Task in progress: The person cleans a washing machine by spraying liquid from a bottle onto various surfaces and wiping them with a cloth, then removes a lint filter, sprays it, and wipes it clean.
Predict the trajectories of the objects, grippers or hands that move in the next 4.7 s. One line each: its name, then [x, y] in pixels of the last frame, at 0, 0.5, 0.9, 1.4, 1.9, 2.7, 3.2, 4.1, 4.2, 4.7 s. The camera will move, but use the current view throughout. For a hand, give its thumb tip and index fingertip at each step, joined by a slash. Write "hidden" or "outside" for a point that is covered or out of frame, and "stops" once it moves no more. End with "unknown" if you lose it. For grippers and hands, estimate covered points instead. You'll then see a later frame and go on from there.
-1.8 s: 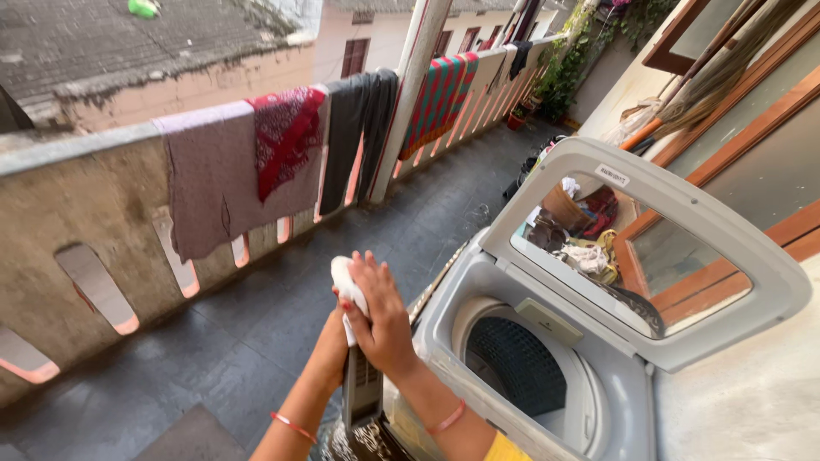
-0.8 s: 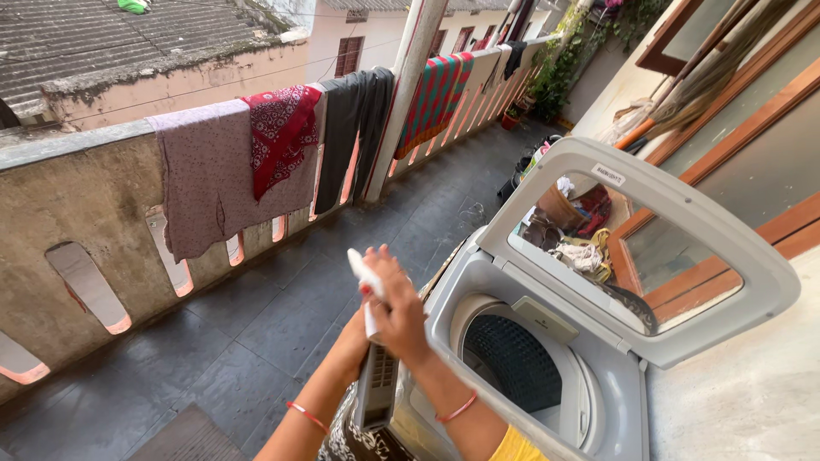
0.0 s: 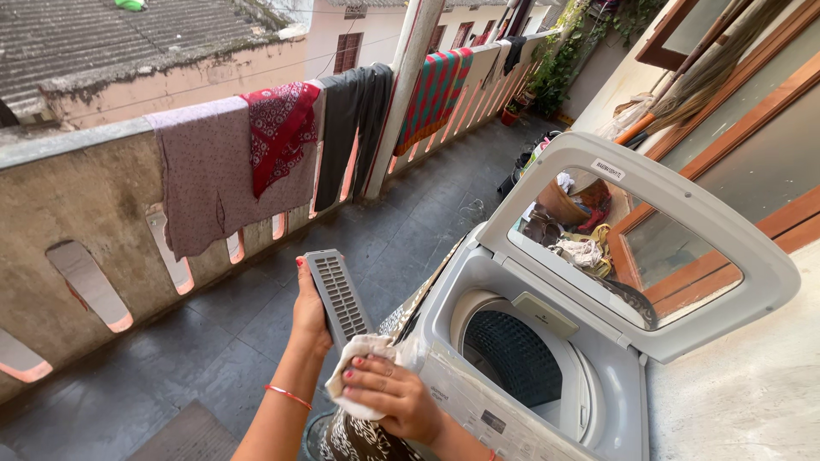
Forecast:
grey plastic lint filter: [342, 307] [347, 306] [354, 300] [350, 322] [376, 311] [382, 375] [388, 344] [380, 353] [379, 356] [365, 339]
white cloth: [369, 369] [386, 382] [385, 367] [377, 379] [369, 383] [396, 334] [417, 333] [384, 350] [382, 356] [373, 383]
left hand: [297, 259]/[341, 260] [290, 282]/[336, 262] [306, 275]/[333, 272] [322, 295]/[353, 296] [361, 302]/[385, 314] [385, 339]/[404, 345] [367, 312]/[400, 310] [372, 317]/[398, 330] [383, 324]/[396, 336] [362, 311]/[377, 320]
right hand: [366, 399]/[349, 386] [424, 319]/[402, 319] [394, 346]/[400, 323] [413, 350]/[409, 333] [375, 345]/[382, 315] [393, 319]/[412, 288] [427, 317]/[429, 299] [372, 368]/[378, 331] [370, 376]/[375, 341] [365, 424]/[353, 388]

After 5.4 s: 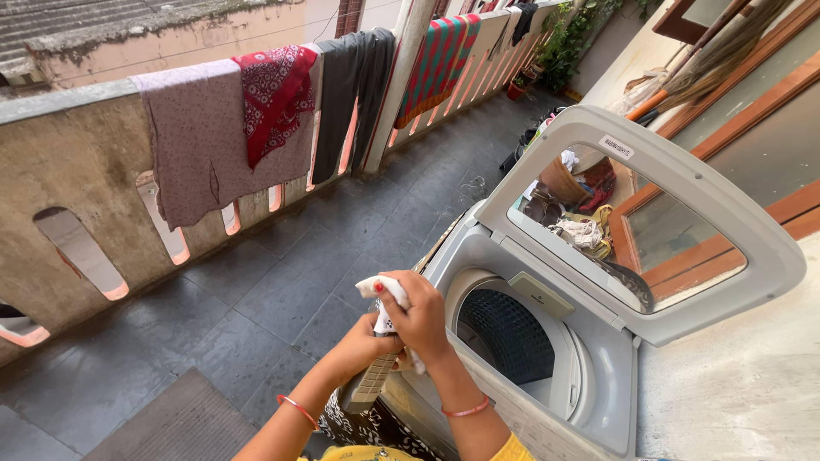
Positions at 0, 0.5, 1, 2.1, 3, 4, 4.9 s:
grey plastic lint filter: [378, 359] [387, 363] [374, 365] [352, 294] [396, 360] [372, 331] [385, 356]
white cloth: [388, 305] [431, 314] [402, 306] [376, 352] [394, 337] [391, 328] [393, 297]
left hand: [407, 348]/[410, 338] [411, 361]/[418, 346] [392, 312]/[406, 327] [339, 257]/[354, 263] [373, 310]/[401, 316] [357, 284]/[388, 299] [394, 310]/[397, 308]
right hand: [378, 286]/[383, 277] [435, 282]/[428, 282] [404, 295]/[403, 286] [380, 348]/[382, 315] [394, 309]/[404, 285] [366, 351]/[372, 315] [393, 293]/[401, 266]

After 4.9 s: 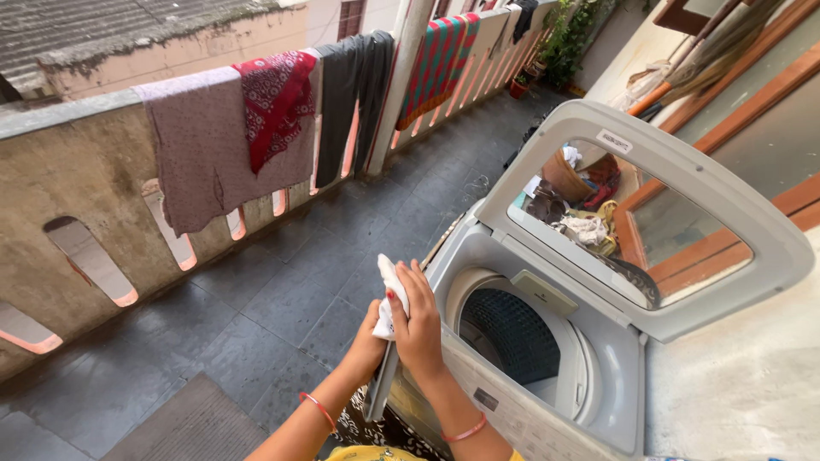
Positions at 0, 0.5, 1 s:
grey plastic lint filter: [386, 356] [367, 310] [383, 304]
white cloth: [391, 297] [379, 351] [391, 369]
left hand: [395, 310]/[398, 308] [349, 275]/[367, 303] [342, 272]/[389, 287]
right hand: [391, 292]/[399, 265] [363, 380]/[366, 338] [414, 335]/[412, 325]

